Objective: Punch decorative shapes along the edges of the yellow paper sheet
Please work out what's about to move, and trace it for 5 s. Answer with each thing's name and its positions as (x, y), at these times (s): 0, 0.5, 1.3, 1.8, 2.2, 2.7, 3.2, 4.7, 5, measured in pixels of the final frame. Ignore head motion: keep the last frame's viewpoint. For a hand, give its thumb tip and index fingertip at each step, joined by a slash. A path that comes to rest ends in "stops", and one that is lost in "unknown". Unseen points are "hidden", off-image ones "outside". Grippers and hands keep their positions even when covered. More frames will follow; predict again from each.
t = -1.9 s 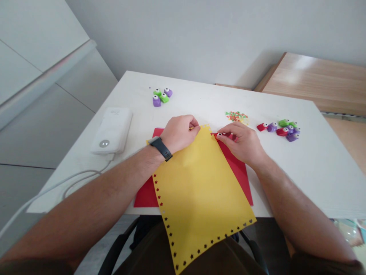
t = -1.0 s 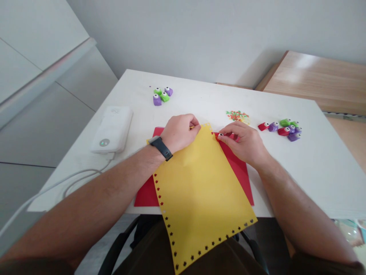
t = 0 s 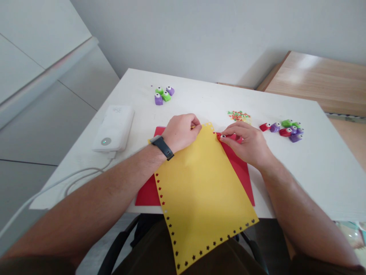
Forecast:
right hand: (223, 137)/(221, 137) (220, 137)/(217, 137) (218, 137)/(216, 136) (229, 123)/(230, 119) (220, 109)/(221, 105) (211, 112)/(214, 110) (210, 115)/(213, 113) (217, 111)/(217, 117) (219, 141)/(216, 137)

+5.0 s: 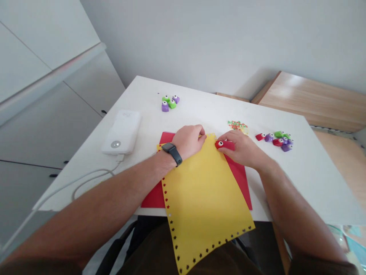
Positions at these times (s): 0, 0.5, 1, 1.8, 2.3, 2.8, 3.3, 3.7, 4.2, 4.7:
yellow paper sheet: (201, 193) (201, 192) (202, 189) (204, 186) stops
red craft punch: (220, 144) (227, 142) (231, 136) (233, 135) (235, 134) (235, 134) hidden hidden hidden hidden
left hand: (205, 136)/(204, 137) (205, 136)/(204, 137) (206, 134)/(205, 135) (210, 131)/(209, 132) (211, 132)/(210, 132) (212, 132)/(211, 133) stops
right hand: (221, 148)/(218, 144) (228, 143)/(226, 140) (232, 139)/(231, 136) (224, 145)/(222, 143) (224, 146)/(224, 145) stops

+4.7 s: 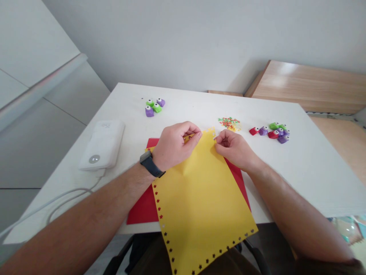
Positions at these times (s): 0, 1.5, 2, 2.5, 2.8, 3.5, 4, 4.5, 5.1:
left hand: (200, 134)/(200, 135) (199, 134)/(199, 134) (199, 134)/(199, 134) (204, 137)/(198, 139) (209, 146)/(206, 147) (205, 146)/(206, 150) stops
right hand: (216, 148)/(218, 145) (219, 145)/(217, 140) (217, 145)/(218, 139) (213, 143)/(218, 141) (209, 145)/(215, 144) (208, 148)/(215, 145) (209, 148)/(215, 145) (209, 152)/(212, 146) (210, 153)/(213, 147)

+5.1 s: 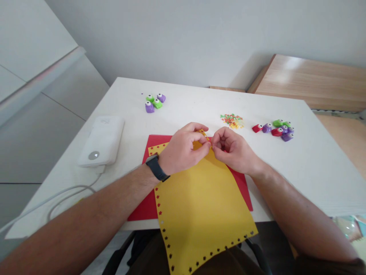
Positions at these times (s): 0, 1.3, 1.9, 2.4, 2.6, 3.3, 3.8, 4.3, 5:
yellow paper sheet: (197, 194) (197, 194) (197, 194) (196, 193) (194, 194) (193, 195) (191, 197) stops
left hand: (207, 144)/(207, 149) (208, 143)/(207, 148) (208, 142)/(207, 147) (213, 149)/(210, 148) (211, 147)/(210, 148) (209, 147)/(209, 149) (209, 149)/(209, 151) (206, 145)/(207, 144) (200, 141)/(204, 137)
right hand: (212, 150)/(215, 145) (211, 146)/(215, 143) (211, 144)/(216, 142) (211, 143)/(217, 140) (210, 143)/(217, 139) (210, 144)/(218, 141) (212, 143)/(223, 142) (222, 133)/(230, 130) (236, 124)/(238, 121)

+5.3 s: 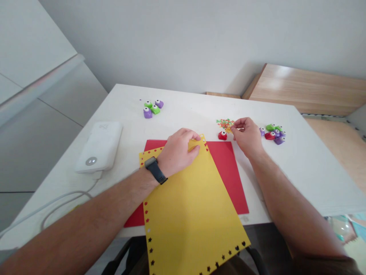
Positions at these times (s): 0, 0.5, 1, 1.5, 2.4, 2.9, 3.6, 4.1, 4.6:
yellow paper sheet: (188, 201) (187, 201) (186, 199) (190, 193) (187, 197) stops
red craft punch: (222, 135) (222, 136) (218, 138) (213, 146) stops
left hand: (196, 145)/(200, 141) (189, 142)/(195, 134) (187, 139)/(192, 131) (187, 133)/(191, 133) (188, 136)/(191, 134) stops
right hand: (231, 127)/(235, 125) (220, 136)/(223, 132) (219, 141)/(217, 135) (215, 150)/(208, 145) stops

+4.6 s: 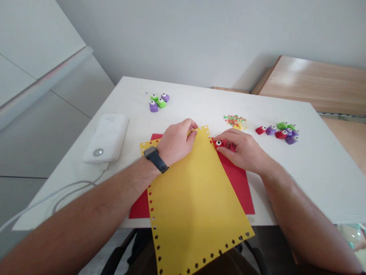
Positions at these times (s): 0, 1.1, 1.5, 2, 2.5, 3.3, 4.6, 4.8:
right hand: (221, 148)/(212, 141) (222, 149)/(213, 144) (221, 149)/(213, 145) (222, 150)/(214, 146) (223, 151)/(215, 147) (222, 150)/(213, 145) (221, 151)/(214, 148) (221, 151)/(214, 149)

